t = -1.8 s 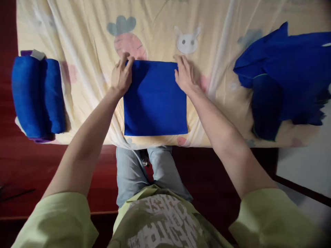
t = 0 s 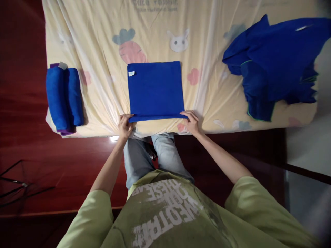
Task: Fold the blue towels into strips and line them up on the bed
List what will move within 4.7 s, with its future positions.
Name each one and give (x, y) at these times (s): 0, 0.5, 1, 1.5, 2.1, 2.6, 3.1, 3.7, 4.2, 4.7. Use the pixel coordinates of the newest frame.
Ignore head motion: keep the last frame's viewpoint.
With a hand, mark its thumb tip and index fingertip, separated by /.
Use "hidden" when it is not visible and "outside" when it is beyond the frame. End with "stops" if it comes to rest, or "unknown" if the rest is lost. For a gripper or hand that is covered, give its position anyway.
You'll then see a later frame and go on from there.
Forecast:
blue towel: (156, 92) (156, 95) (156, 95) (156, 94) (156, 94) (156, 94) (156, 94) (156, 93) (156, 98) (156, 99)
left hand: (131, 121)/(133, 115) (130, 118)/(131, 120) (131, 119)/(132, 120) (131, 118)/(131, 116) (132, 117)/(131, 114) (133, 118)/(134, 115) (138, 124)/(137, 113) (132, 119)/(134, 113) (130, 118)/(130, 116) unknown
right hand: (186, 117)/(179, 114) (185, 113)/(183, 113) (185, 112)/(187, 117) (184, 111)/(185, 115) (183, 111)/(184, 114) (183, 112)/(185, 112) (183, 116)/(179, 111) (185, 115)/(180, 109) (185, 112)/(184, 113) (184, 112)/(184, 114)

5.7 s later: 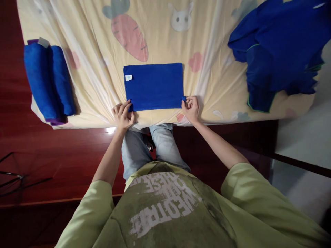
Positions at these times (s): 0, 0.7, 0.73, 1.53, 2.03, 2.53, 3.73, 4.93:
blue towel: (154, 87) (155, 86) (155, 86) (155, 92) stops
left hand: (135, 113)/(133, 104) (130, 109)/(129, 101) (130, 109)/(129, 101) (126, 108)/(124, 102) (126, 108)/(126, 106) (127, 108)/(128, 103) (127, 105)/(127, 102) (132, 111)/(132, 101)
right hand: (183, 101)/(184, 100) (180, 109)/(178, 99) (180, 109)/(178, 98) (184, 103)/(182, 100) (185, 101)/(183, 102) (184, 101)/(182, 102) (182, 101)/(183, 101) (181, 109)/(176, 100)

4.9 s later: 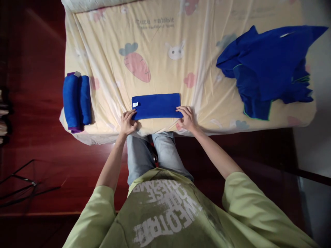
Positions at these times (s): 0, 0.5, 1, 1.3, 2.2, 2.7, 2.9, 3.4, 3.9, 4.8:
blue towel: (157, 106) (157, 107) (157, 111) (157, 111) (158, 112) (153, 108) (130, 105) (91, 107) stops
left hand: (137, 120)/(137, 112) (132, 112)/(132, 112) (132, 111)/(132, 112) (133, 109)/(133, 109) (142, 117)/(142, 108) (132, 115)/(138, 111) (116, 126)/(123, 120) (98, 128)/(100, 123) (102, 130)/(97, 121) (136, 158)/(139, 154)
right hand: (180, 118)/(175, 111) (181, 112)/(181, 111) (181, 109)/(183, 114) (181, 110)/(184, 115) (177, 118)/(173, 113) (175, 104)/(170, 103) (150, 85)/(143, 84) (83, 84)/(85, 87) (91, 92)/(84, 84) (225, 145)/(221, 144)

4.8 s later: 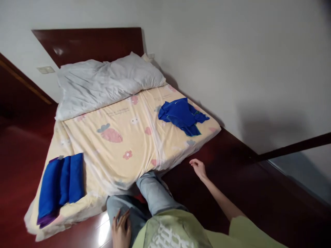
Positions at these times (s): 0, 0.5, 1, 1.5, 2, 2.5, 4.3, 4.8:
blue towel: (182, 113) (182, 113) (179, 114) (174, 111) (140, 161) (139, 174) (135, 198) (137, 164)
right hand: (191, 162)/(189, 162) (188, 129)/(189, 124) (190, 123)/(189, 122) (169, 121)/(165, 118) (127, 213)/(115, 216) (129, 230)/(119, 237) (196, 139)/(191, 138) (201, 130)/(198, 129)

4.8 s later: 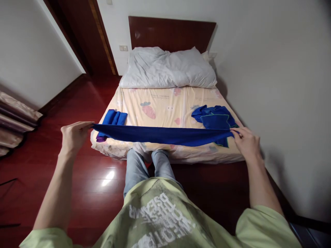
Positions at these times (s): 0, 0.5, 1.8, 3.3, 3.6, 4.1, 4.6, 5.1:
blue towel: (161, 135) (161, 138) (166, 106) (160, 138) (160, 134) (161, 132) (161, 131) (162, 129)
left hand: (89, 124)/(94, 122) (90, 123)/(91, 122) (122, 107)/(121, 107) unknown

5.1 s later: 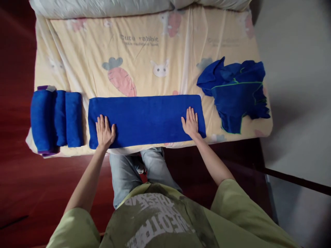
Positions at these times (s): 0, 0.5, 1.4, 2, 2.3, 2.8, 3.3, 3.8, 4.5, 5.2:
left hand: (114, 124)/(106, 113) (107, 134)/(99, 124) (125, 188)/(124, 179) (125, 182)/(124, 175) (124, 183)/(123, 176) (124, 183)/(123, 175) (124, 183)/(123, 175) (124, 176)/(126, 171) (147, 100)/(146, 100) (149, 95)/(148, 101)
right hand: (184, 115)/(188, 106) (194, 127)/(197, 117) (152, 177)/(149, 168) (151, 164)/(151, 159) (149, 154)/(150, 153) (153, 145)/(151, 144) (153, 142)/(150, 141) (151, 142)/(149, 140) (152, 143)/(147, 139) (152, 143)/(149, 141)

